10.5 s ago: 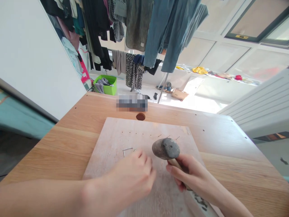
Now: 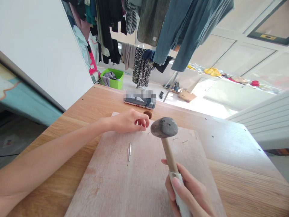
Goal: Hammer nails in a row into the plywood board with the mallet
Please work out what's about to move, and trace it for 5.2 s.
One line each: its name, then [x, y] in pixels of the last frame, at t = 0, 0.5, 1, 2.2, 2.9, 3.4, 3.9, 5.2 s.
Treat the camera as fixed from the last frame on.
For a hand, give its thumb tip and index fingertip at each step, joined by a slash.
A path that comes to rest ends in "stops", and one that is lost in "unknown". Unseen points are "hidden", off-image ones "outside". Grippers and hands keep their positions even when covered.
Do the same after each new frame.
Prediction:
rubber mallet with wooden handle: hidden hidden [167, 154] [160, 155] [158, 156] hidden hidden [163, 154]
left hand: [145, 129]/[147, 130] [143, 131]/[143, 132] [142, 132]/[143, 133] [143, 134]/[142, 133] [142, 133]/[142, 133] [143, 134]/[143, 133] [143, 134]/[141, 133] [131, 136]/[132, 132]

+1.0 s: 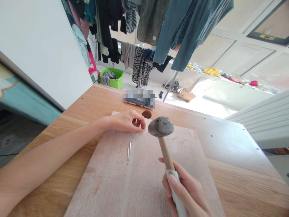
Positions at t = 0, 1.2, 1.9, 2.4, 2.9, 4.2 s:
rubber mallet with wooden handle: [166, 153] [160, 154] [157, 155] hidden hidden [162, 153]
left hand: [141, 132]/[143, 132] [143, 133]/[142, 132] [142, 133]/[142, 132] [143, 133]/[143, 133] [142, 133]/[141, 133] [130, 135]/[132, 131]
right hand: [170, 170]/[159, 160] [162, 172]/[155, 160] [160, 175]/[155, 162] unknown

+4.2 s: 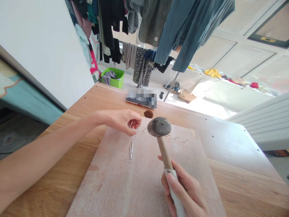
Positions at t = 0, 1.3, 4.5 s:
steel nail: [131, 153] hidden [151, 154]
left hand: [133, 134]/[134, 130] [128, 149]/[128, 153] [145, 154]/[149, 157]

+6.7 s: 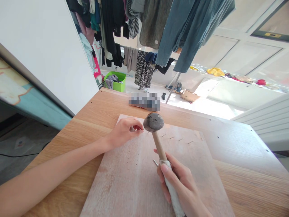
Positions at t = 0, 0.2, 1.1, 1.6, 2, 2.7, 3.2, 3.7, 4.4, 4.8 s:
rubber mallet with wooden handle: [160, 148] [160, 150] [158, 151] [157, 153] [158, 151] [173, 150] [171, 148] [161, 148] [156, 150] [153, 151]
steel nail: [155, 163] [155, 163] [155, 163] [155, 163] [155, 163] [143, 137] [136, 123] [136, 128] stops
left hand: [142, 131]/[143, 132] [142, 130]/[144, 131] [142, 130]/[142, 134] [143, 131]/[142, 134] [143, 131]/[142, 132] [159, 183]/[156, 182] [135, 125]/[138, 124] [135, 128]/[136, 128] [135, 129]/[138, 128] [132, 129]/[139, 122]
right hand: [161, 161]/[152, 154] [162, 165]/[151, 156] [161, 165]/[151, 157] [160, 169]/[150, 159] [162, 167]/[152, 158] [174, 160]/[165, 150] [172, 159]/[163, 150] [166, 167]/[153, 151] [156, 169]/[148, 153] [153, 171]/[146, 156]

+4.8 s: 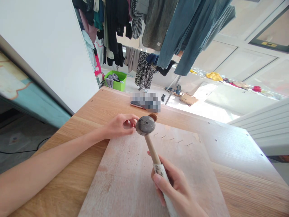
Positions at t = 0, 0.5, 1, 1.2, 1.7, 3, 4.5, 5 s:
rubber mallet with wooden handle: [153, 152] [150, 152] [152, 152] [152, 153] [150, 153] [187, 157] [222, 196] [222, 196]
plywood board: [151, 174] [151, 174] [151, 174] [151, 174] [151, 174] [151, 174] [203, 190] [255, 208]
left hand: [133, 129]/[140, 123] [136, 131]/[139, 125] [135, 129]/[140, 124] [135, 130]/[139, 125] [136, 130]/[139, 126] [138, 131]/[138, 127] [174, 129]/[171, 127] [233, 206]/[222, 198]
right hand: [154, 172]/[146, 156] [151, 173]/[143, 159] [152, 172]/[145, 157] [151, 173]/[145, 157] [151, 175]/[145, 157] [176, 166]/[175, 161] outside outside

